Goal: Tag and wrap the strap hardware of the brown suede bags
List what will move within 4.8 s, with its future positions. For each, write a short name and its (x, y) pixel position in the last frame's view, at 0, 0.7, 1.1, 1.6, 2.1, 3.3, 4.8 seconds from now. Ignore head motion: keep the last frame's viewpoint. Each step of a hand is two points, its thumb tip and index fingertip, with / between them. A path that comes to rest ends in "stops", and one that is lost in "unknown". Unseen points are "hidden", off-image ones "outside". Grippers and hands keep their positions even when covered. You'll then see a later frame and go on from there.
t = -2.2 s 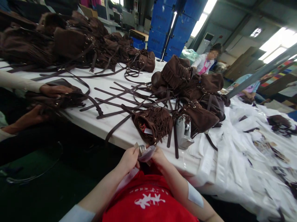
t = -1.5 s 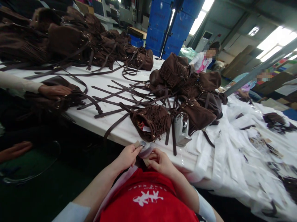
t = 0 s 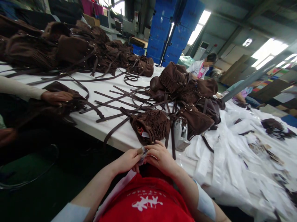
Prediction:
left hand: (147, 154)/(144, 160) (146, 153)/(144, 160) (146, 159)/(144, 163) (144, 156)/(142, 161) (142, 155)/(141, 159) (148, 158)/(144, 163) (150, 159)/(150, 162)
right hand: (146, 159)/(145, 158) (144, 156)/(144, 157) (143, 155)/(143, 153) (143, 151)/(141, 153) (141, 156)/(141, 154) (189, 138)/(185, 141) (149, 161)/(150, 168)

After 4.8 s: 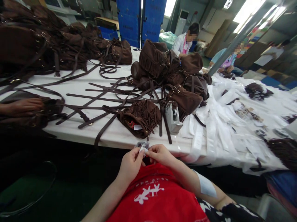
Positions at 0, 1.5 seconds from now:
short translucent plastic wrap: (143, 147) (137, 151)
left hand: (146, 151)/(146, 153) (100, 138)/(98, 134)
right hand: (144, 153)/(148, 158) (150, 140)/(150, 140)

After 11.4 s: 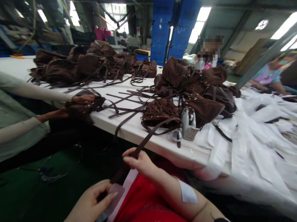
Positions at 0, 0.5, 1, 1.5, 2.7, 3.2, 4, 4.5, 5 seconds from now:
brown suede fringed bag with straps: (160, 115) (157, 116) (153, 119) (152, 120) (154, 119) (159, 114) stops
long translucent plastic sleeve: (115, 192) (111, 196) (96, 197) (95, 199) (101, 196) (103, 194) (108, 190) (109, 183) (121, 161)
left hand: (117, 194)/(112, 201) (116, 194)/(109, 202) (99, 192)/(100, 194) (98, 196)/(100, 199) (104, 188)/(107, 198) unknown
right hand: (126, 154)/(125, 156) (113, 178)/(110, 180) (149, 148)/(145, 149) (131, 163)/(126, 163) (125, 161)/(123, 168) (126, 157)/(125, 165) (127, 158)/(120, 160) (128, 154)/(121, 160) (113, 189)/(114, 180)

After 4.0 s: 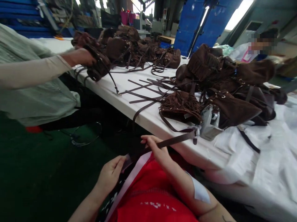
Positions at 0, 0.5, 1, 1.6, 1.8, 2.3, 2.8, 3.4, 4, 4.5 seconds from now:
long translucent plastic sleeve: (127, 162) (128, 157) (139, 142) (127, 144) (132, 142) (136, 144) (139, 138) (144, 144) (147, 143) (150, 140)
left hand: (127, 157)/(128, 167) (128, 155)/(131, 162) (139, 139)/(139, 147) (126, 140)/(129, 145) (133, 138)/(135, 143) (135, 140)/(138, 147) (140, 134)/(142, 140) (140, 142)/(145, 148) (144, 153)/(142, 163) (144, 148)/(144, 162)
right hand: (147, 140)/(139, 140) (147, 137)/(139, 141) (132, 163)/(131, 156) (152, 132)/(155, 127) (152, 134)/(155, 125) (148, 128)/(147, 127) (147, 128)/(144, 129) (150, 136)/(139, 142) (148, 138)/(133, 144) (145, 140)/(131, 147)

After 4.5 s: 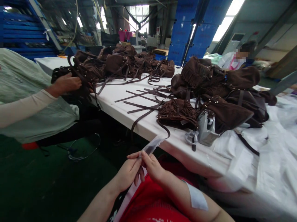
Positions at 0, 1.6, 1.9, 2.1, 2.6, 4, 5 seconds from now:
long translucent plastic sleeve: (148, 150) (135, 147) (100, 150) (87, 150) (119, 159) (119, 175) (117, 178)
right hand: (144, 150)/(130, 158) (141, 132)/(134, 140) (104, 217)/(104, 204) (145, 209)/(137, 201) (171, 183)/(169, 183) (151, 163)/(147, 159) (152, 156)/(152, 170)

